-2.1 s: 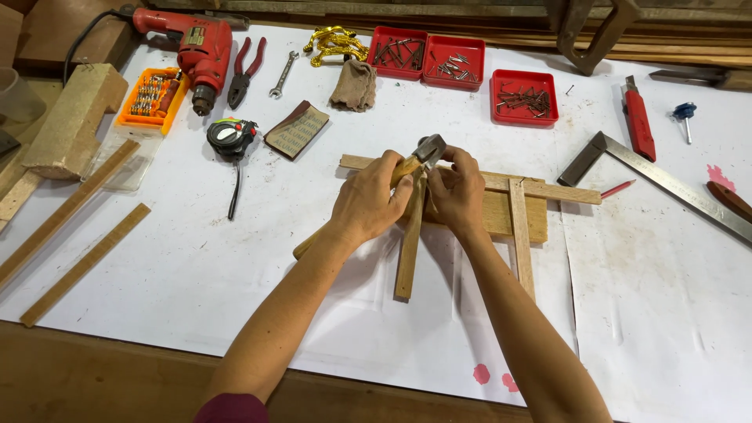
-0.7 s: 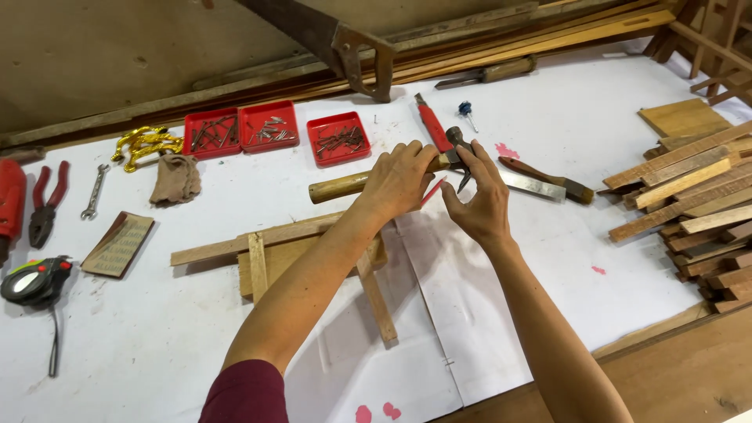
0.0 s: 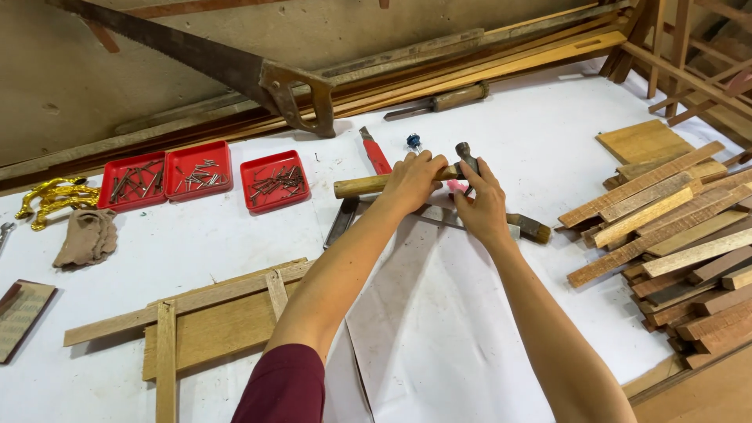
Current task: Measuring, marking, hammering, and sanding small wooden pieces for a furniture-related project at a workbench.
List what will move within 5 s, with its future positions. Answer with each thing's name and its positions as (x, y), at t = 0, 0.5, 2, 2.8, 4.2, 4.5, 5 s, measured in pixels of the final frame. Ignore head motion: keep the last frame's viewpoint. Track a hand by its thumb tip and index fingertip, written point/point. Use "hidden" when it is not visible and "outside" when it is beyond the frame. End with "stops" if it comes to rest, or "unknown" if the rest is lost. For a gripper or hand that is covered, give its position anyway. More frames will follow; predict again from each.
claw hammer with wooden handle: (414, 177) (406, 181) (381, 190) stops
long reddish-brown wooden strip: (642, 183) (642, 183) (642, 183) (676, 176) (681, 174) (692, 170) (681, 183)
short pale yellow wooden strip: (644, 215) (644, 215) (644, 215) (644, 215) (672, 244) (702, 253) (713, 250)
left hand: (438, 185)/(444, 167) (436, 186)/(440, 170) (679, 239)/(693, 221) (630, 258)/(645, 217) (613, 238)/(608, 235) (620, 233)/(635, 236) (607, 222)/(606, 225)
right hand: (457, 192)/(463, 161) (456, 191)/(457, 166) (701, 264)/(701, 231) (691, 282)/(686, 264) (669, 247)/(668, 235) (698, 250)/(701, 236) (706, 250)/(715, 235)

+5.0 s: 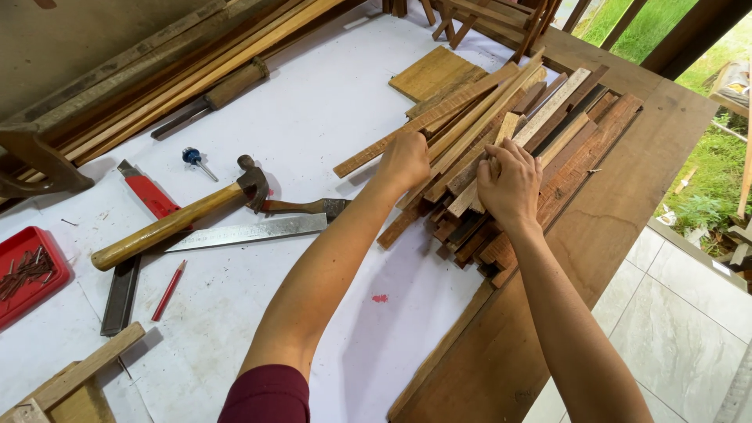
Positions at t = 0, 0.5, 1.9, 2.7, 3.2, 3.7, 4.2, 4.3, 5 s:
short flat wooden strip: hidden hidden (341, 214) outside outside outside outside outside outside
short pale yellow wooden strip: (495, 159) (494, 159) (494, 176) hidden hidden hidden hidden hidden hidden
long brown wooden strip: (449, 172) (462, 119) (463, 130) hidden hidden hidden hidden hidden hidden
left hand: (416, 163)/(416, 166) (448, 167)/(439, 167) (301, 224)/(302, 222) outside outside outside outside outside outside
right hand: (486, 163)/(490, 146) (483, 164)/(487, 147) (356, 211)/(344, 192) outside outside outside outside outside outside

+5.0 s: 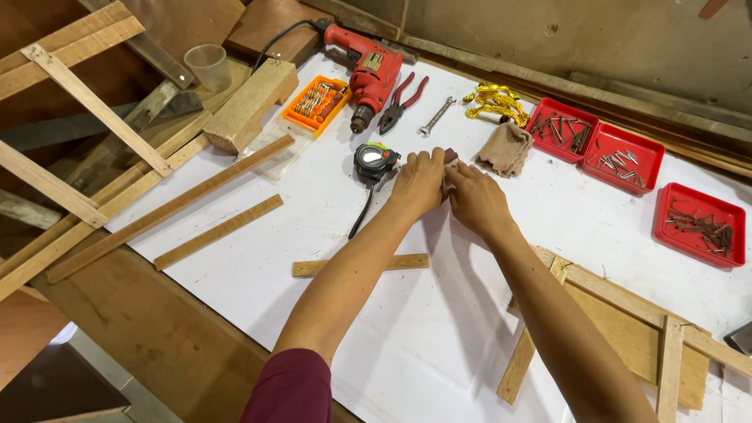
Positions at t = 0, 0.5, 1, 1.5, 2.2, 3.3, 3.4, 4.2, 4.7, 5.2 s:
folded sandpaper: (447, 172) (392, 207) (355, 242) (372, 245) (369, 241) (357, 238) (355, 236) (355, 242) (366, 244) (363, 243)
left hand: (443, 192)/(436, 161) (392, 233)/(392, 192) (345, 275)/(354, 254) (370, 276)/(379, 258) (370, 265)/(389, 252) (362, 261)/(381, 247) (368, 262)/(387, 247) (361, 264)/(377, 248) (367, 264)/(381, 251) (360, 267)/(377, 251)
right hand: (456, 192)/(447, 172) (401, 231)/(393, 219) (399, 268)/(393, 251) (430, 261)/(419, 251) (424, 260)/(418, 255) (419, 257)/(413, 250) (416, 257)/(412, 250) (414, 258)/(424, 255) (408, 249)/(414, 253) (411, 248)/(414, 252)

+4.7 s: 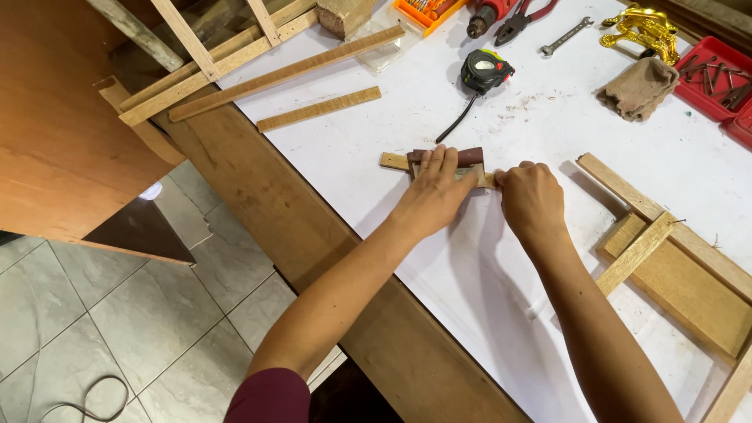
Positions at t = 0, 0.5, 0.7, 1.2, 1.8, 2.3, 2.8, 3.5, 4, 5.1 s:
folded sandpaper: (447, 167) (445, 163) (403, 158) (411, 158) (413, 160) (405, 161) (393, 159) (435, 164) (421, 162) (440, 163)
left hand: (451, 182)/(468, 172) (444, 182)/(466, 170) (408, 175)/(430, 163) (420, 175)/(439, 166) (411, 176)/(431, 168) (407, 177)/(424, 168) (399, 177)/(419, 173) (437, 181)/(455, 172) (423, 179)/(442, 171) (445, 183)/(468, 173)
right hand: (497, 176)/(501, 182) (501, 175)/(502, 181) (497, 174)/(503, 183) (503, 189)/(506, 189) (501, 179)/(486, 168) (491, 175)/(493, 176) (484, 177)/(490, 179) (486, 175)/(487, 176) (494, 183)/(493, 174) (509, 184)/(511, 139)

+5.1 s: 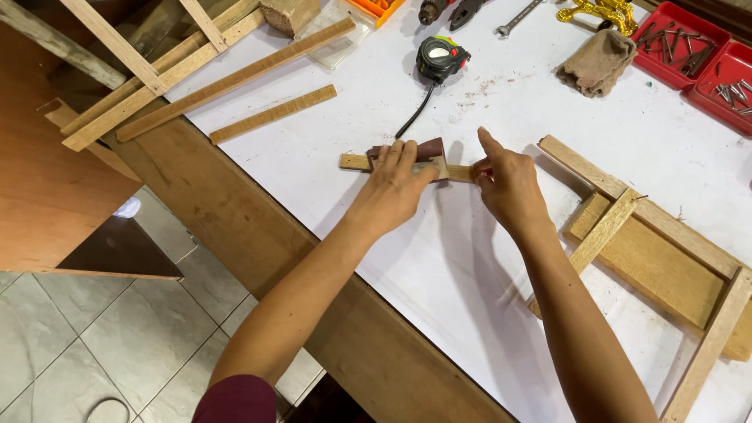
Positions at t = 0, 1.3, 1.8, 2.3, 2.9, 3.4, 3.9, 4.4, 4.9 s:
short flat wooden strip: (417, 169) (421, 167) (426, 173) (423, 170) (398, 167) (378, 165) (357, 164) (335, 163) (336, 161)
folded sandpaper: (408, 160) (435, 166) (395, 158) (389, 156) (359, 156) (333, 153) (317, 158) (326, 156) (312, 158)
left hand: (415, 180)/(437, 167) (441, 188)/(452, 167) (402, 183)/(412, 158) (398, 183)/(409, 160) (375, 179)/(384, 155) (349, 177)/(355, 153) (332, 180)/(336, 157) (337, 177)/(343, 155) (321, 176)/(328, 153)
right hand: (480, 175)/(478, 128) (480, 185)/(472, 173) (484, 185)/(475, 173) (481, 186)/(476, 175) (463, 181)/(450, 172) (443, 172)/(431, 163) (409, 168)/(397, 159) (394, 174)/(356, 152) (396, 178)/(358, 150)

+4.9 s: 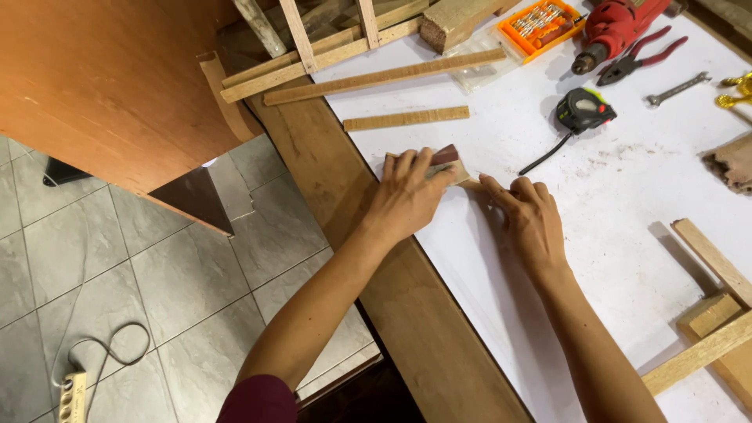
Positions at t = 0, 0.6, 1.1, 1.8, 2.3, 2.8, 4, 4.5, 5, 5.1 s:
short flat wooden strip: (456, 179) (452, 179) (460, 180) (486, 183) (505, 190) (523, 208) (545, 225) (592, 242) (711, 318) (739, 341)
folded sandpaper: (434, 169) (425, 163) (477, 182) (490, 178) (524, 196) (530, 202) (522, 205) (568, 221) (683, 288) (711, 308)
left hand: (436, 188)/(450, 169) (428, 184)/(445, 164) (469, 194)/(491, 178) (494, 202)/(509, 184) (517, 217)/(534, 199) (527, 221)/(541, 205) (518, 226)/(532, 212) (553, 248)/(575, 231) (657, 310)/(693, 299) (682, 329)/(718, 320)
right hand: (509, 213)/(484, 176) (507, 210)/(485, 177) (515, 204)/(511, 188) (532, 216)/(537, 206) (554, 225)/(556, 216) (573, 243)/(577, 236) (574, 249)/(582, 246) (610, 258)/(615, 243) (733, 345)/(744, 329) outside

